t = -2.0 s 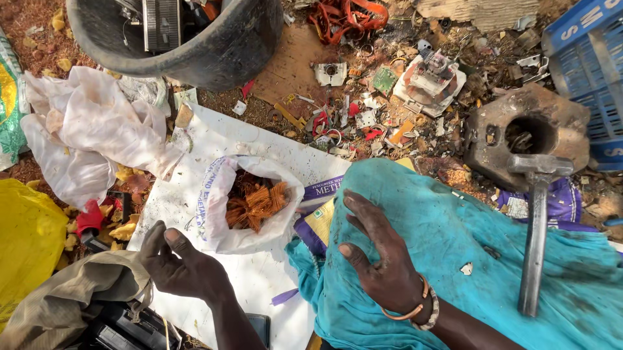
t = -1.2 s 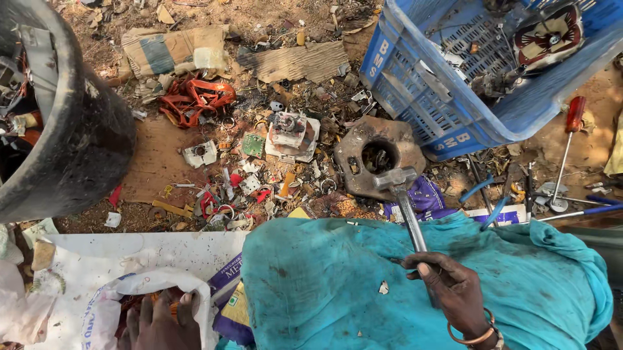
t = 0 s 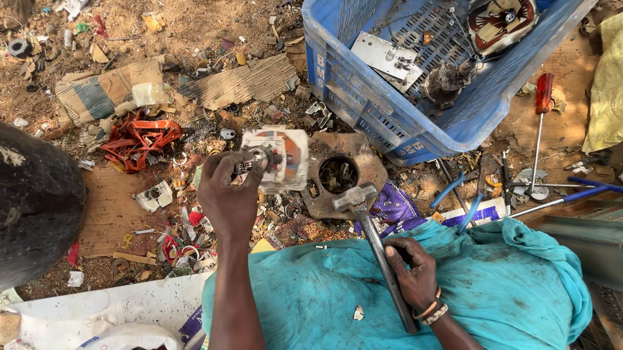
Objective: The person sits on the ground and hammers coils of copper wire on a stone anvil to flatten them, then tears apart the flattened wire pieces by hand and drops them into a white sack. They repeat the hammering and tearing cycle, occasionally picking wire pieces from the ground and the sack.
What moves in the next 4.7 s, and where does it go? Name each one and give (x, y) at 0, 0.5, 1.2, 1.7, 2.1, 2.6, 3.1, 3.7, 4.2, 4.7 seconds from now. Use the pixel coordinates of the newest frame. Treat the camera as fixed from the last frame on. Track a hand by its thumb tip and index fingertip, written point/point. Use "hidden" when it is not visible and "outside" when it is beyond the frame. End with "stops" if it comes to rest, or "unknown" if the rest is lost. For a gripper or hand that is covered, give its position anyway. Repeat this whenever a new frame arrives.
steel hammer: (375, 245) (381, 240) (379, 233) (369, 228) (369, 245) (374, 254) (414, 250) (357, 215) (387, 201) (408, 241)
motor with copper windings: (273, 159) (302, 162) (301, 179) (297, 185) (292, 189) (298, 201) (325, 172) (315, 182) (304, 185) (307, 179)
left hand: (262, 165)/(249, 160) (265, 184)/(260, 184) (295, 218)/(277, 172) (293, 221)/(273, 178) (294, 226)/(269, 187) (296, 231)/(272, 179) (328, 201)/(305, 152) (324, 205)/(305, 153) (318, 209)/(294, 159) (319, 209)/(293, 155)
right hand: (388, 250)/(389, 243) (385, 248)/(380, 237) (381, 245)/(375, 236) (377, 240)/(361, 246) (375, 253)/(369, 268) (380, 258)/(372, 275) (417, 270)/(411, 285) (368, 239)/(391, 238) (378, 231)/(396, 226) (414, 266)/(409, 271)

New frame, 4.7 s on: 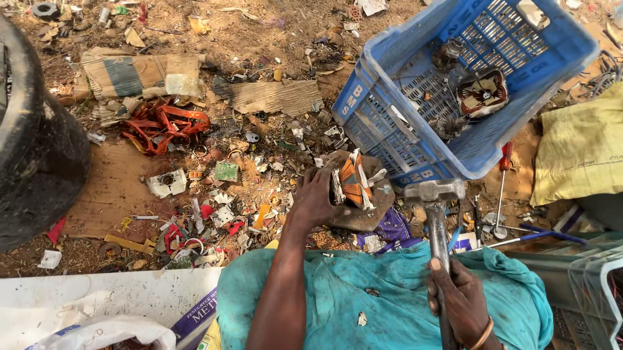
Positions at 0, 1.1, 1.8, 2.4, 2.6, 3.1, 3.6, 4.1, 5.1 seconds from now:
steel hammer: (438, 238) (401, 207) (384, 209) (386, 198) (451, 194) (428, 233) (393, 280) (403, 281) (403, 281)
motor with copper windings: (353, 181) (350, 181) (350, 183) (357, 184) (357, 184) (357, 184) (368, 180) (369, 178) (392, 189)
metal motor rotor: hidden hidden hidden hidden hidden hidden (340, 194) (337, 191) outside
left hand: (347, 213)/(330, 163) (349, 213)/(334, 166) (349, 214)/(337, 164) (255, 166)/(240, 154) (250, 159)/(237, 149) (289, 154)/(277, 146) (343, 213)/(334, 172) (327, 199)/(331, 178) outside
right hand: (435, 263)/(426, 271) (400, 237)/(409, 233) (387, 238)/(402, 242) (395, 239)/(411, 243) (420, 237)/(427, 234) (428, 266)/(429, 283) (382, 292)/(395, 296) (371, 182)/(377, 171) (406, 183)/(399, 176)

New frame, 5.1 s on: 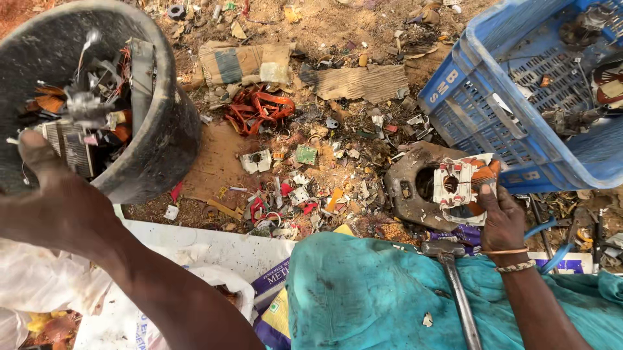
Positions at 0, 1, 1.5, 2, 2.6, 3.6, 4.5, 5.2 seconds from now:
steel hammer: (457, 288) (457, 288) (463, 293) (547, 275) (520, 251) (491, 205) (515, 223) (541, 246)
motor with copper windings: (466, 188) (438, 172) (425, 181) (426, 182) (422, 184) (427, 183) (430, 194) (442, 195)
left hand: (58, 135)/(1, 147) (412, 178)/(403, 159) (387, 189)/(393, 170) (385, 199)/(397, 171) (388, 195)/(396, 169) (391, 188)/(399, 168) (381, 200)/(394, 177) (411, 203)/(411, 173)
right hand: (486, 184)/(479, 174) (429, 226)/(432, 206) (445, 298)/(462, 286) (518, 309)/(561, 278) (494, 286)/(538, 260) (482, 233)/(508, 202) (501, 238)/(524, 205) (524, 266)/(545, 237)

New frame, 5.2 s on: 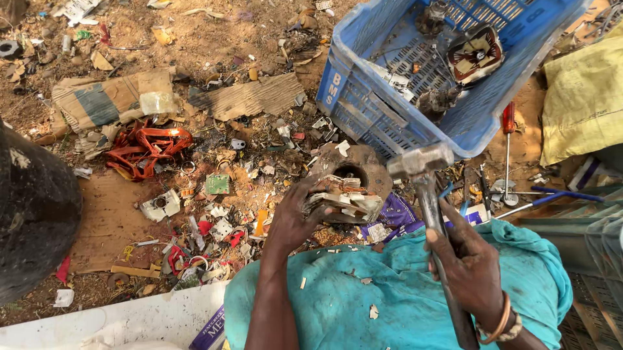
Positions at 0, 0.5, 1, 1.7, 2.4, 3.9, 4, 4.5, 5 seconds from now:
steel hammer: (434, 222) (400, 274) stops
motor with copper windings: (346, 198) (347, 195) (336, 189) (327, 193) (331, 192) (343, 214) (345, 211) (343, 207) (332, 205)
broken white plastic plate: hidden hidden (370, 202) (361, 218) (378, 206) (375, 219) (373, 219) (369, 234) (395, 249)
white plastic frame with hole: hidden hidden (301, 184) (294, 187) (290, 180) (282, 188) stops
left hand: (327, 208)/(318, 180) (326, 188)/(329, 178) (294, 170)/(299, 165) (275, 169)/(280, 165) (300, 171)/(293, 155) (334, 206)/(346, 194) (338, 204)/(346, 194) (331, 192)/(333, 185) (330, 193)/(329, 182)
right hand: (429, 240)/(439, 209) (396, 267)/(400, 244) (382, 202)/(381, 192) (377, 215)/(367, 198) (395, 185)/(390, 177) (378, 196)/(377, 182) (376, 200)/(375, 184) (369, 216)/(367, 200) (411, 235)/(402, 223)

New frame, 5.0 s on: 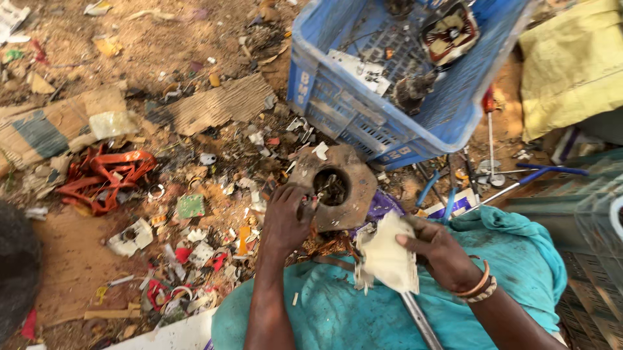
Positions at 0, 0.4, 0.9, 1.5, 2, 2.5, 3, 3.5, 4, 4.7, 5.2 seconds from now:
motor with copper windings: (316, 216) (309, 217) (270, 220) (278, 212) (267, 203) (263, 206) (303, 194) (312, 193) (312, 202) (291, 213) (326, 219)
white plastic frame with hole: (259, 200) (258, 197) (256, 194) (260, 197) (250, 190) (258, 192) (317, 187) (326, 188) (316, 205) (334, 209) (356, 207)
dark metal core piece: hidden hidden (294, 220) (316, 218) (328, 162) hidden hidden hidden hidden hidden hidden
left hand: (312, 203)/(310, 191) (290, 205)/(291, 190) (253, 191)/(252, 187) (266, 202)/(258, 206) (264, 190)/(254, 195) (241, 188)/(241, 194) (293, 213)/(281, 186) (305, 201)/(303, 191) (304, 195)/(297, 194) (264, 180)/(265, 187) (322, 213)/(317, 210)
right hand: (402, 239)/(391, 225) (603, 152)/(605, 147) (281, 228)/(288, 199) (309, 227)/(308, 209) (313, 155)/(312, 146) (264, 208)/(267, 185) (330, 181)/(332, 171) (337, 182)/(333, 167) (312, 211)/(320, 185) (334, 224)/(336, 215) (356, 200)/(362, 203)

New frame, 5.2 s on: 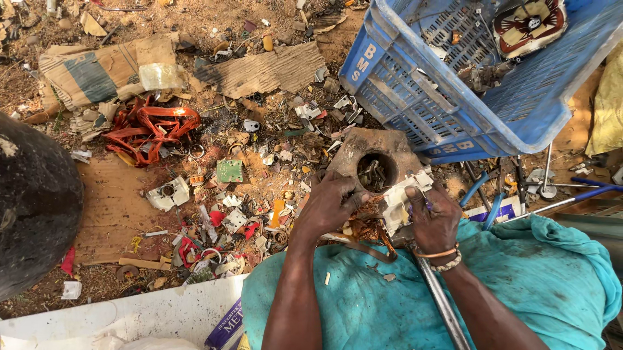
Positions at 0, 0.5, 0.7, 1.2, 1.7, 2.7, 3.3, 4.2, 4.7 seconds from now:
motor with copper windings: (370, 206) (375, 204) (374, 205) (368, 206) (373, 207) (372, 206) (381, 207) (345, 191) (343, 191)
white plastic frame with hole: (405, 198) (400, 189) (402, 188) (390, 196) (403, 189) (433, 189) (411, 188) (490, 203) hidden
left hand: (368, 199)/(361, 195) (374, 207)/(372, 197) (373, 210)/(371, 200) (369, 190)/(361, 183) (372, 203)/(359, 183) (370, 198)/(367, 183) (381, 207)/(372, 208) (332, 167)/(326, 185) (340, 198)/(335, 161)
right hand: (404, 191)/(410, 195) (393, 194)/(405, 189) (397, 187)/(409, 188) (383, 210)/(392, 197) (390, 207)/(401, 193) (416, 197)/(433, 184) (395, 196)/(414, 183) (485, 210)/(472, 201) outside

